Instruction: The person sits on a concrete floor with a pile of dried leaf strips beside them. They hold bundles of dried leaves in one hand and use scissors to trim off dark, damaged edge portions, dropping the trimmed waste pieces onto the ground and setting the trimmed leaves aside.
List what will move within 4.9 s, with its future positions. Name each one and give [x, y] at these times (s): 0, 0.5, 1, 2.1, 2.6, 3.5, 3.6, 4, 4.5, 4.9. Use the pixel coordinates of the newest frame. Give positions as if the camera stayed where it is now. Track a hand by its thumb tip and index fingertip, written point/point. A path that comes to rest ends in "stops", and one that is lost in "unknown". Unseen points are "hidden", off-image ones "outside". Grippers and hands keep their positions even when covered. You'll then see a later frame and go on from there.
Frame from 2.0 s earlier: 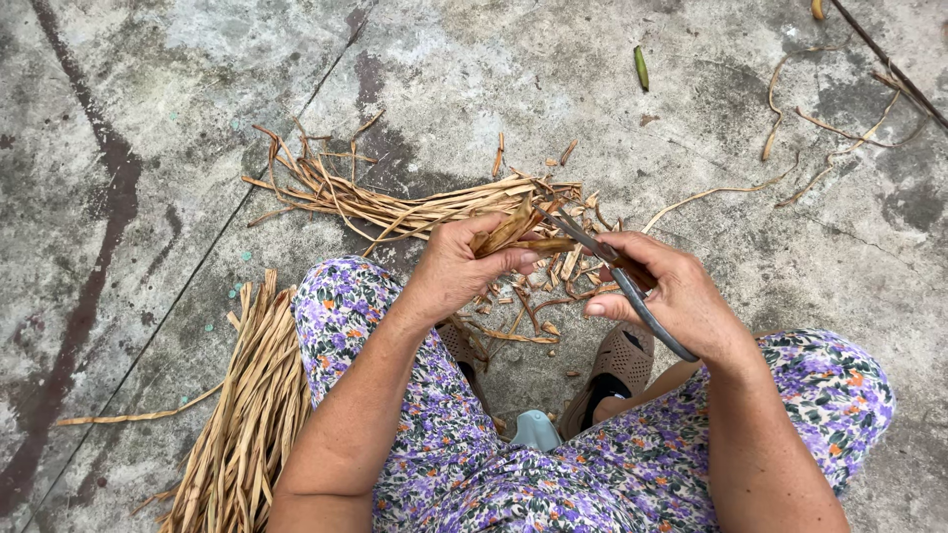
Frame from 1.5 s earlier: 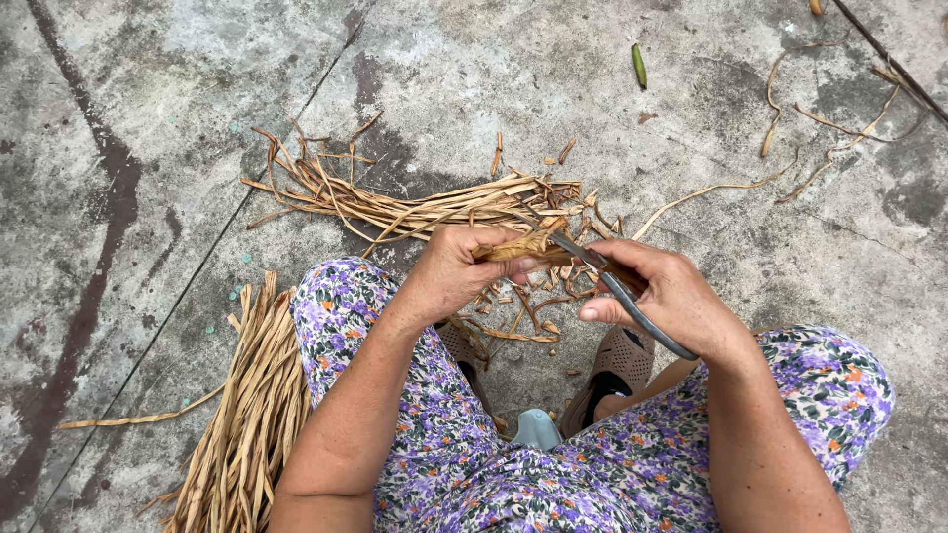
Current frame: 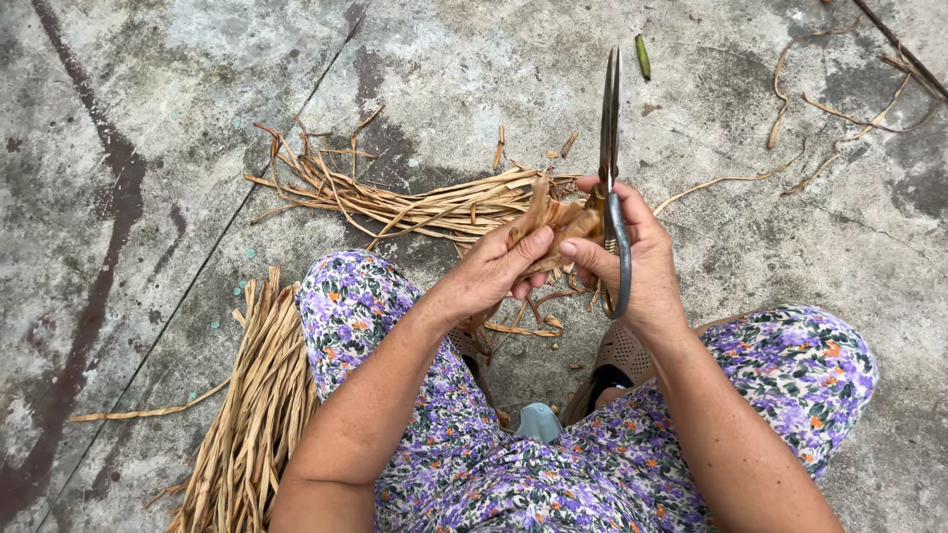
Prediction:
large metal scissors: [609, 192] [597, 181] [565, 180] [561, 291] [591, 264] [580, 221] [579, 222] [577, 227] [565, 231] [652, 214]
small bundle of dried leaf strips: [530, 240] [533, 271] [529, 261] [396, 162] [406, 177] [470, 194] [471, 197] [473, 189] [487, 198] [472, 183]
left hand: [548, 229]/[569, 222] [547, 253]/[575, 207] [554, 231]/[545, 161] [308, 41]/[328, 29] [366, 68]/[415, 64] [506, 178]/[512, 134] [509, 179]/[515, 138] [507, 183]/[515, 140] [519, 192]/[523, 185] [504, 181]/[512, 151]
right hand: [561, 244]/[583, 185] [562, 235]/[580, 181] [540, 228]/[562, 174] [557, 320]/[548, 284] [576, 300]/[589, 261] [561, 272]/[586, 207] [559, 275]/[586, 209] [556, 271]/[583, 208] [550, 282]/[576, 217] [607, 244]/[625, 206]

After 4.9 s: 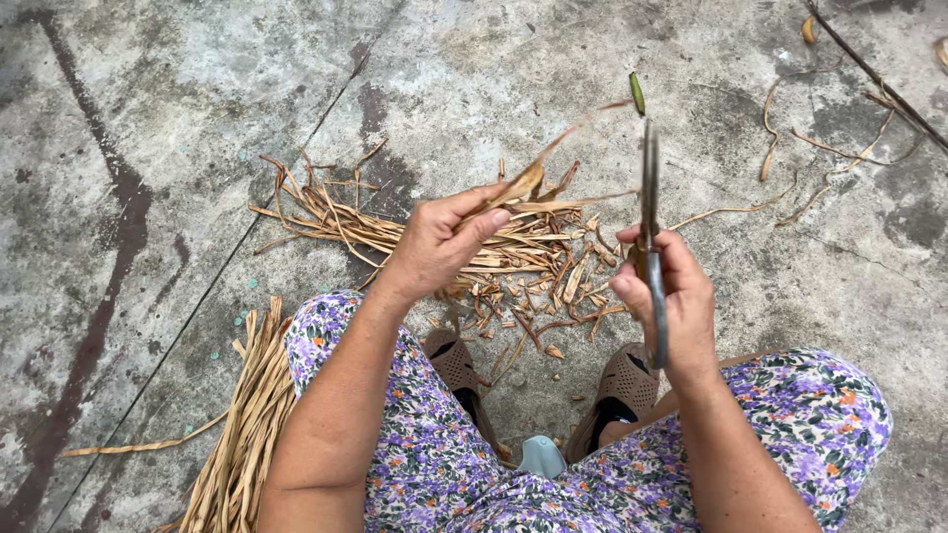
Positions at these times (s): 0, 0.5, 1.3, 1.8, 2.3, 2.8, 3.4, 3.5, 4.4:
large metal scissors: [649, 249] [618, 252] [597, 259] [636, 254] [572, 268] [602, 262] [564, 260] [578, 253] [630, 232]
small bundle of dried leaf strips: [474, 219] [481, 233] [446, 214] [438, 204] [445, 209] [434, 204] [427, 210] [419, 207] [84, 345]
left hand: [504, 217]/[512, 189] [509, 245]/[522, 223] [467, 208]/[486, 204] [450, 188]/[472, 190] [460, 194]/[469, 212] [449, 188]/[472, 192] [427, 204]/[468, 206] [419, 197]/[462, 199] outside
right hand: [606, 278]/[622, 240] [588, 294]/[599, 249] [575, 291]/[576, 257] [607, 268]/[596, 259] [565, 287]/[547, 279] [589, 271]/[569, 275] [586, 262]/[538, 273] [591, 257]/[553, 266] [633, 237]/[609, 238]

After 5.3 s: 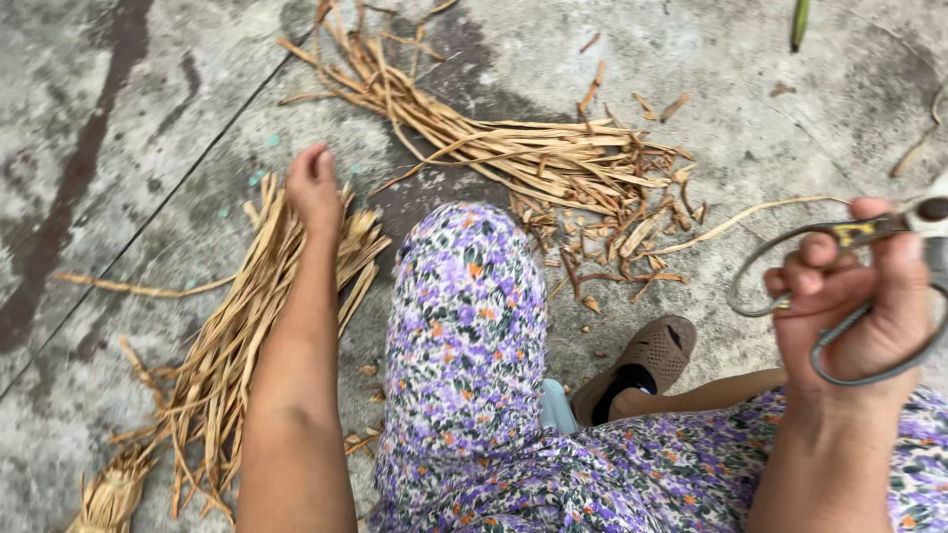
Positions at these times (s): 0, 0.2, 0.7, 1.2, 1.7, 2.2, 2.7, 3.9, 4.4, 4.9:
large metal scissors: [904, 234] [886, 230] [897, 278] [890, 263] [871, 226] [816, 204] [877, 198] [718, 226] [833, 254] [803, 256]
bundle of broad dried leaf strips: hidden hidden [538, 151] [514, 143] [499, 73] outside [704, 221] [650, 180] [650, 185] [676, 208]
left hand: [326, 142]/[320, 132] [462, 141]/[456, 128] [535, 168]/[527, 129] [529, 154]/[524, 135] [514, 85]/[508, 90] outside [693, 251]/[703, 242] [694, 217]/[688, 190] [684, 230]/[683, 212] [691, 263]/[693, 247]
right hand: [911, 255]/[861, 244] [876, 261]/[832, 243] [870, 314]/[831, 286] [851, 302]/[823, 274] [829, 254]/[811, 218] [749, 221]/[773, 178] [769, 231]/[807, 180] [657, 269]/[702, 207] [737, 260]/[808, 215] [714, 277]/[772, 232]

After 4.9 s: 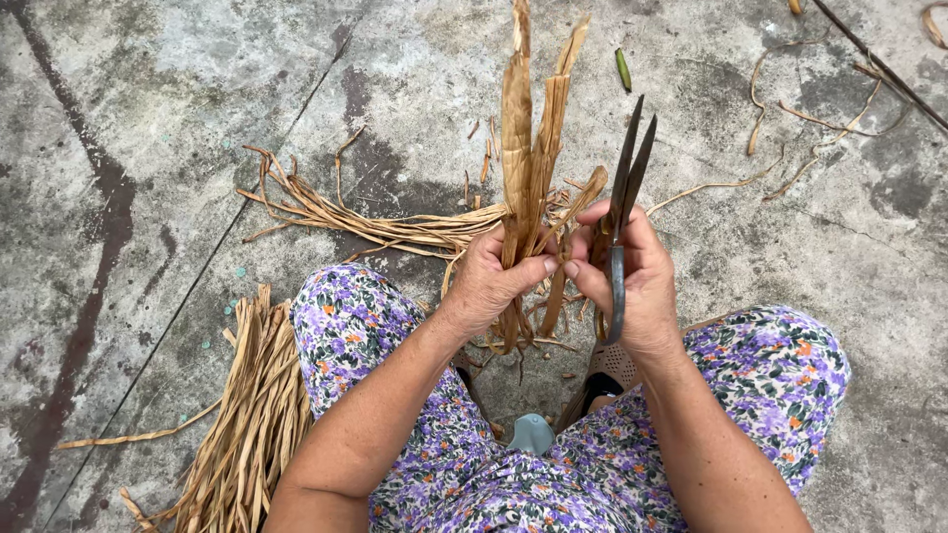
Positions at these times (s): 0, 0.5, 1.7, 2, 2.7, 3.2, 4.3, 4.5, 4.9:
large metal scissors: [615, 230] [630, 219] [558, 256] [551, 255] [583, 236] [632, 216] [647, 207] [637, 209] [596, 229]
bundle of broad dried leaf strips: [521, 225] [514, 228] [479, 216] [483, 214] [495, 226] [527, 236] [542, 254] [529, 251] [505, 244]
left hand: [552, 263]/[551, 250] [548, 256]/[545, 247] [508, 221]/[509, 211] [513, 224]/[515, 215] [528, 236]/[531, 226] [546, 260]/[551, 254] [555, 274]/[561, 276] [541, 262]/[554, 265] [537, 253]/[537, 243]
right hand: [565, 266]/[586, 220] [579, 257]/[598, 210] [520, 288]/[546, 229] [516, 289]/[537, 245] [538, 262]/[556, 229] [576, 241]/[601, 207] [590, 225]/[620, 196] [582, 234]/[606, 200] [550, 256]/[569, 223]

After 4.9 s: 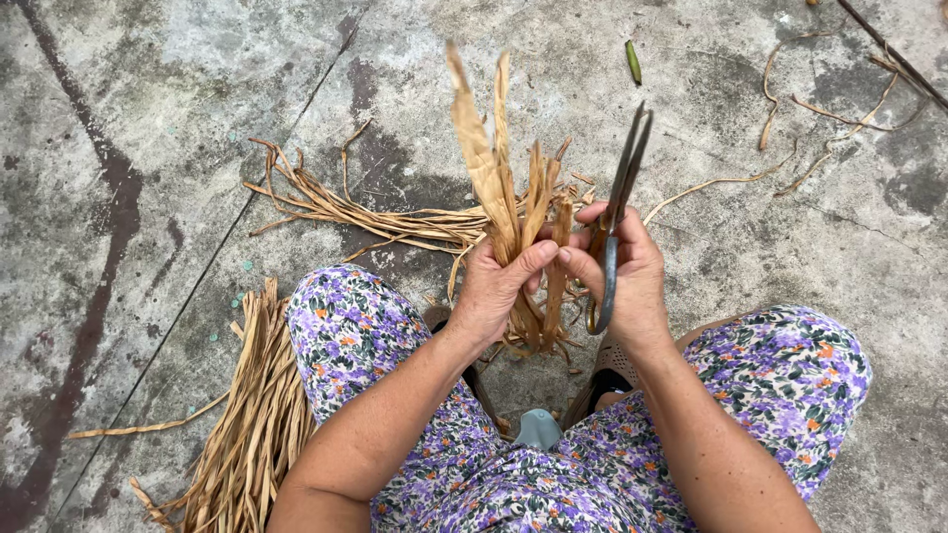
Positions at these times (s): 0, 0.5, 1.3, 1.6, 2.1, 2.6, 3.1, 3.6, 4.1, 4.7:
large metal scissors: [609, 225] [560, 256] [649, 234] [653, 240] [630, 240] [556, 266] [557, 270] [613, 231] [605, 249] [650, 222]
bundle of broad dried leaf strips: [515, 240] [482, 224] [520, 248] [525, 251] [513, 251] [485, 233] [487, 233] [528, 243] [538, 244] [527, 253]
left hand: [548, 249]/[548, 238] [518, 233]/[518, 226] [553, 275]/[556, 269] [556, 278]/[559, 270] [551, 264]/[550, 254] [517, 236]/[517, 225] [526, 240]/[522, 227] [550, 259]/[557, 251] [560, 264]/[557, 248] [551, 274]/[555, 260]
right hand: [561, 252]/[581, 219] [523, 296]/[555, 235] [586, 261]/[611, 219] [586, 268]/[611, 221] [566, 268]/[596, 222] [517, 304]/[547, 247] [526, 295]/[540, 268] [561, 255]/[583, 223] [548, 270]/[578, 236] [594, 244]/[617, 209]

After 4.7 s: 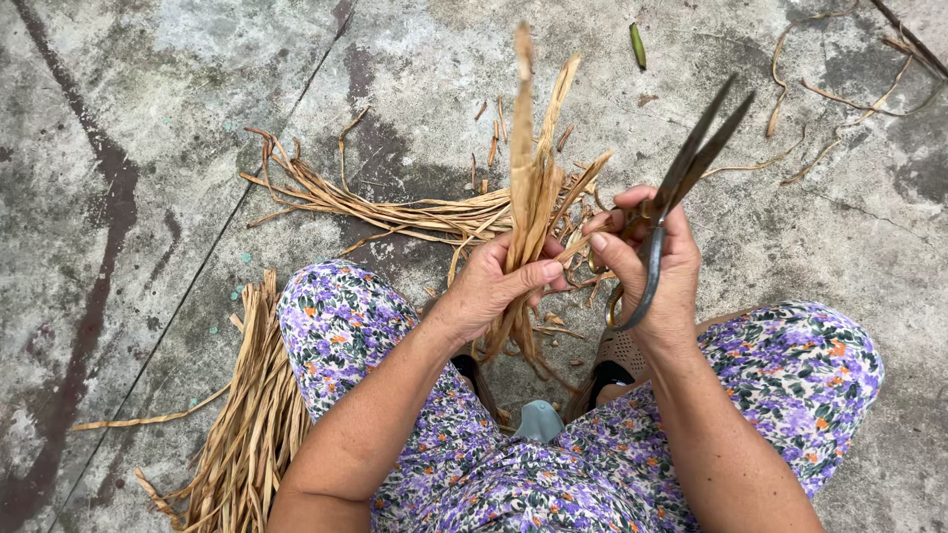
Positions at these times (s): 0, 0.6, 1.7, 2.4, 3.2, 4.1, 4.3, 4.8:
large metal scissors: [655, 212] [582, 241] [653, 200] [640, 212] [661, 199] [623, 213] [667, 200] [594, 254]
bundle of broad dried leaf strips: [527, 244] [472, 218] [541, 255] [547, 252] [566, 253] [524, 255] [526, 259] [466, 242]
left hand: [552, 266]/[556, 251] [499, 231]/[504, 224] [559, 279]/[569, 265] [563, 270]/[575, 253] [559, 290]/[553, 232] [555, 264]/[549, 240] [557, 273]/[557, 250] [495, 248]/[494, 229]
right hand: [596, 235]/[621, 199] [552, 281]/[567, 234] [590, 229]/[620, 192] [587, 236]/[614, 206] [599, 226]/[632, 189] [569, 242]/[596, 198] [602, 230]/[631, 189] [575, 301]/[580, 245]

